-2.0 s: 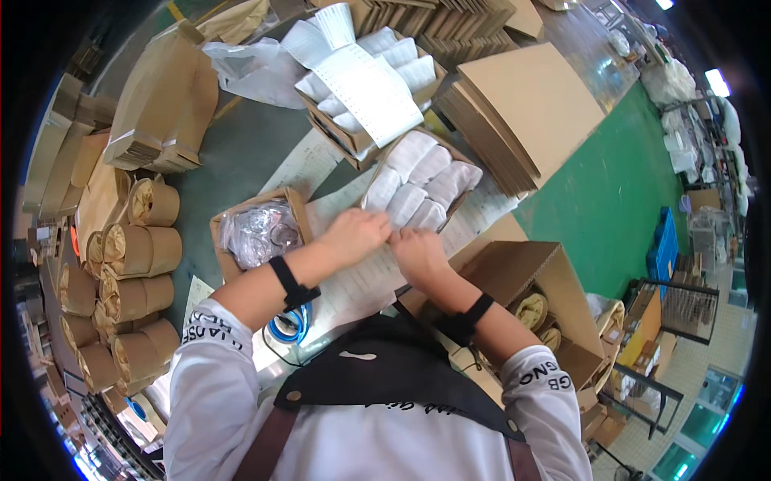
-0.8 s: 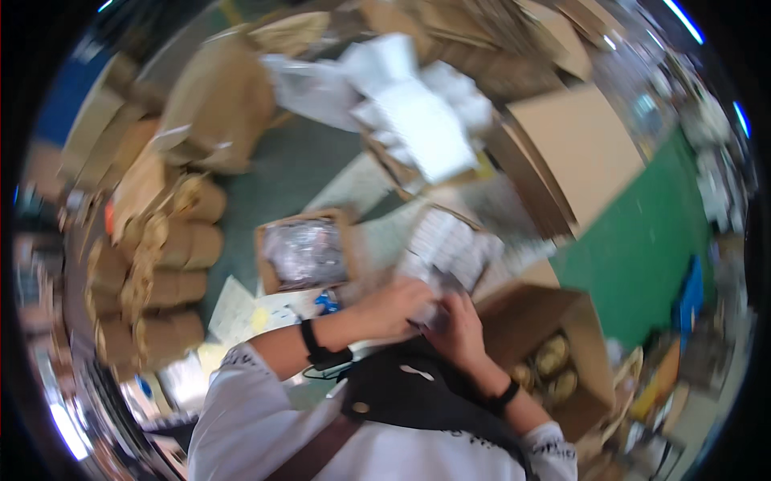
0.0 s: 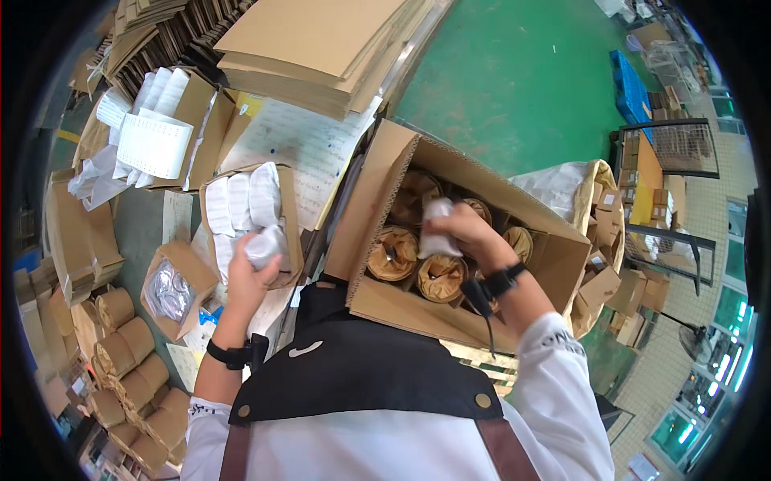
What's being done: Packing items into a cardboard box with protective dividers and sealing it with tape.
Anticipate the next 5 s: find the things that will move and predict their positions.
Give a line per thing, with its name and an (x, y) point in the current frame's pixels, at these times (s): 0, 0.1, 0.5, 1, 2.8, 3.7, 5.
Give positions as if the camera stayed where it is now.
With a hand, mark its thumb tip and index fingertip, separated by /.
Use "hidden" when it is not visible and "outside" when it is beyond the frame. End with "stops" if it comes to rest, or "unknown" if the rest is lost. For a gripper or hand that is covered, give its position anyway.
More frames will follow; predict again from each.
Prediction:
white wrapped packet: (438, 228) (422, 207) (418, 200) stops
white wrapped packet: (264, 247) (253, 247) (440, 258) hidden (468, 224) stops
white wrapped packet: hidden hidden hidden hidden (418, 293) (397, 259) (397, 259)
left hand: (277, 258)/(260, 239) (268, 248)/(258, 234) (441, 247)/(442, 257) (247, 208)/(244, 204) (442, 244)/(452, 276) (239, 246)/(221, 228) (277, 260)/(252, 247)
right hand: (428, 224)/(428, 212) (414, 206)/(414, 196) (441, 272)/(431, 244) (381, 221)/(381, 207) (465, 270)/(446, 242) (416, 235)/(440, 231) (217, 227)/(225, 193)

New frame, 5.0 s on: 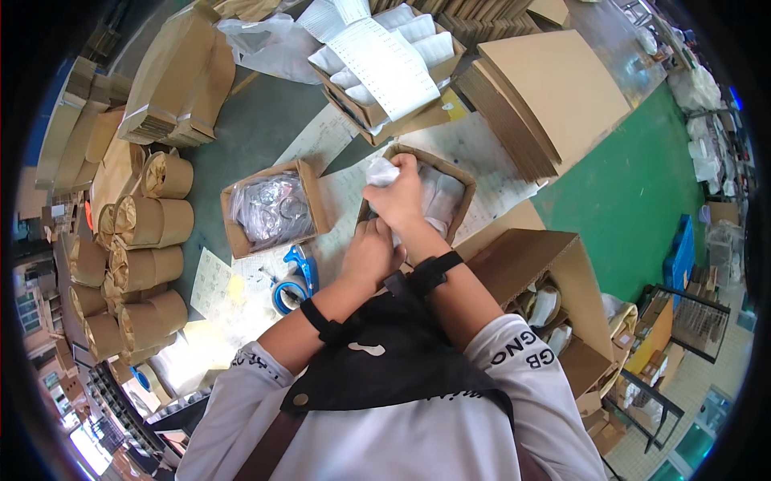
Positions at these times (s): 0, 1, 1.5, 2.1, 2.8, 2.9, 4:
small cardboard box of white packets: (420, 201) (420, 201) (420, 201) (406, 207) (404, 173) (406, 173) (466, 217)
white wrapped packet: (383, 173) (505, 337) stops
white wrapped packet: hidden (518, 329) (533, 365) (518, 369) hidden hidden (535, 380)
long white strip of labels: (385, 67) (385, 67) (385, 67) (385, 67) (385, 67) (385, 66) (445, 269)
left hand: (400, 251)/(384, 226) (531, 301)/(529, 313) (540, 333)/(539, 323) (390, 275)/(398, 263) (360, 220)/(370, 209) (364, 224)/(374, 211) (442, 270)/(451, 256)
right hand: (367, 187)/(393, 164) (552, 342)/(572, 302) (533, 363)/(536, 345) (515, 361)/(532, 351) (437, 107)/(446, 90) (429, 102)/(440, 83) (561, 302)/(564, 299)

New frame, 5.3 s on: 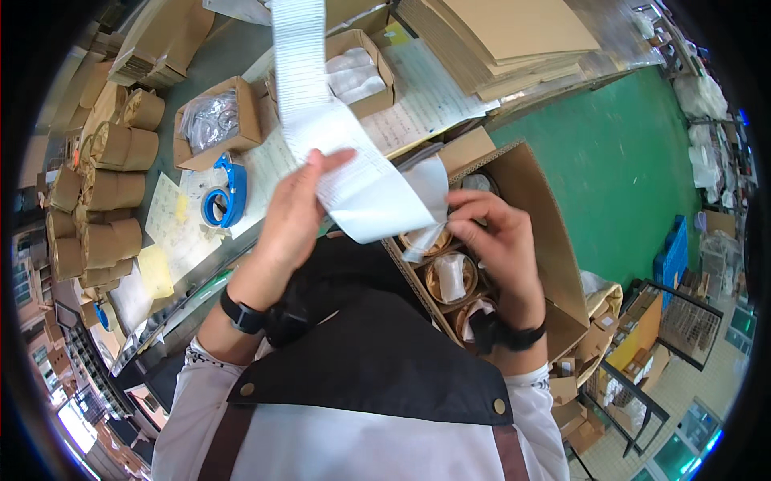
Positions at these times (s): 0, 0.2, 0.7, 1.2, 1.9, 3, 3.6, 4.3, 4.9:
long white strip of labels: (337, 156) (327, 144) (371, 158) (400, 177) (378, 173) (378, 168) (417, 186) (396, 183) (417, 193)
left hand: (318, 152)/(359, 161) (306, 142)/(334, 139) (377, 215)/(379, 171) (373, 172)/(410, 195) (387, 211)/(389, 169) (378, 189)/(387, 178) (421, 249)/(431, 218) (385, 180)/(406, 190) (416, 256)/(429, 221)
right hand: (450, 229)/(449, 221) (435, 233)/(439, 220) (451, 225)/(469, 193) (447, 250)/(447, 240) (455, 277)/(469, 261) (505, 251)/(511, 241) (451, 263)/(457, 224) (527, 305)/(528, 300) (466, 273)/(481, 241)

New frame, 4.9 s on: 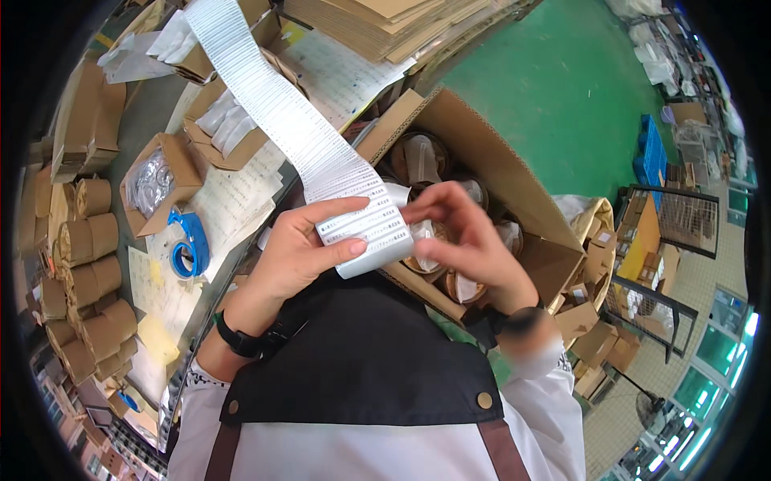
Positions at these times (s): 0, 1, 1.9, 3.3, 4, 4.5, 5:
long white strip of labels: (340, 180) (341, 180) (300, 83) (233, 76) (250, 63) stops
bunch of clear bags with metal rings: hidden hidden hidden (173, 164) (180, 162) (179, 156) (158, 169)
left hand: (361, 242)/(364, 202) (329, 189)/(381, 215) (243, 27)/(265, 22) (184, 168)/(172, 157) (149, 179)/(146, 171) (144, 166)/(147, 149) (116, 163)/(125, 155)
right hand: (421, 241)/(426, 202) (414, 248)/(412, 231) (476, 284)/(486, 257) (234, 114)/(219, 96) (153, 176)/(144, 152) (158, 171)/(154, 150) (144, 149)/(163, 121)

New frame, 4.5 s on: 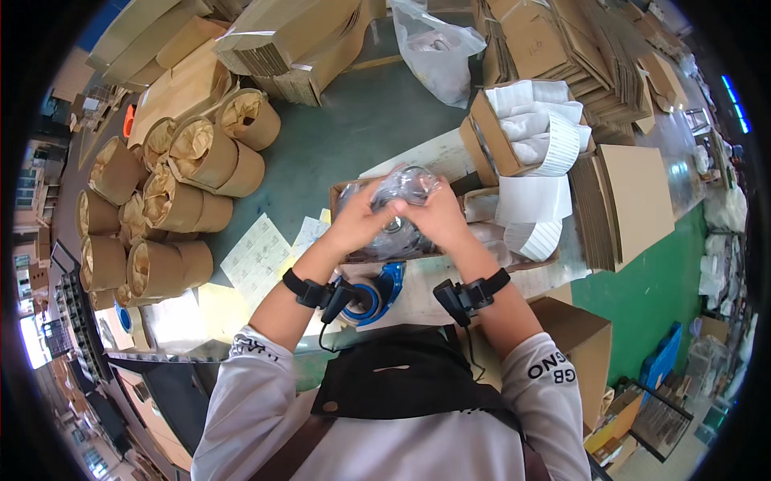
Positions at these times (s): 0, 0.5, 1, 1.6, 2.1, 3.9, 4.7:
bunch of clear bags with metal rings: (404, 196) (375, 187) (331, 175) (513, 300) (531, 387) (538, 373) (527, 379)
left hand: (408, 206)/(405, 179) (364, 157)/(374, 154) (323, 159)/(336, 150) (542, 300)/(543, 286) (552, 400)/(553, 391) (550, 387)/(554, 372) (544, 386)/(547, 366)
right hand: (397, 208)/(404, 181) (427, 194)/(439, 168) (410, 214)/(413, 201) (547, 325)/(561, 297) (563, 403)/(561, 403) (549, 372)/(557, 370) (569, 341)/(573, 339)

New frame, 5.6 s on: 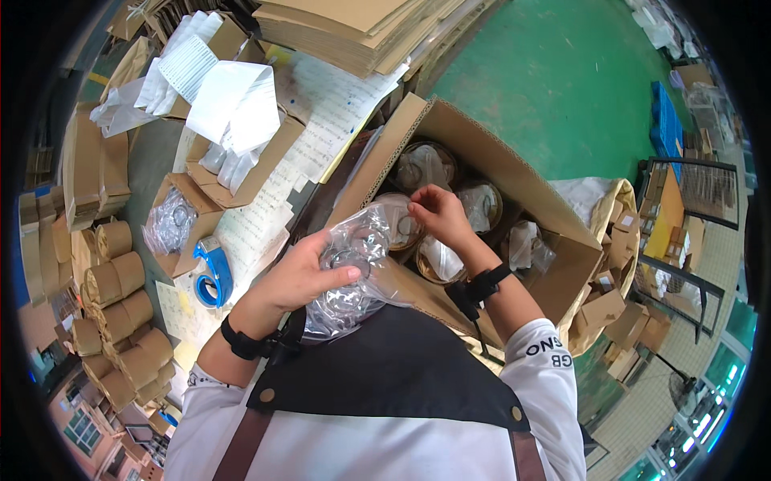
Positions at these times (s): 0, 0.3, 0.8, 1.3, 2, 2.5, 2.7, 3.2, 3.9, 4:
bunch of clear bags with metal rings: (352, 271) (359, 286) (365, 296) (176, 239) (161, 232) hidden hidden hidden hidden hidden
clear bag with metal ring: hidden (411, 240) (445, 251) stops
flat cardboard sheet: hidden hidden hidden hidden hidden (519, 195) (546, 245) outside (549, 237) (522, 228)
few flat cardboard sheets: (337, 12) (337, 12) (337, 12) (337, 12) outside (515, 177) (574, 237) outside outside outside
left hand: (363, 274)/(369, 232) (376, 280)/(378, 231) (401, 296)/(404, 268) (195, 237)/(171, 211) (365, 61)/(358, 6) (289, 126)/(379, 70) (391, 196)/(463, 124) (253, 57)/(278, 17) (353, 102)/(359, 62) (358, 106)/(366, 69)
right hand: (410, 205)/(415, 205) (415, 236)/(425, 236) (473, 256)/(474, 251) (522, 257)/(523, 253) (488, 277)/(495, 259) (645, 320)/(702, 274) (622, 344)/(628, 297) (455, 9)/(448, 1) (628, 361)/(635, 333) (606, 356)/(612, 325)

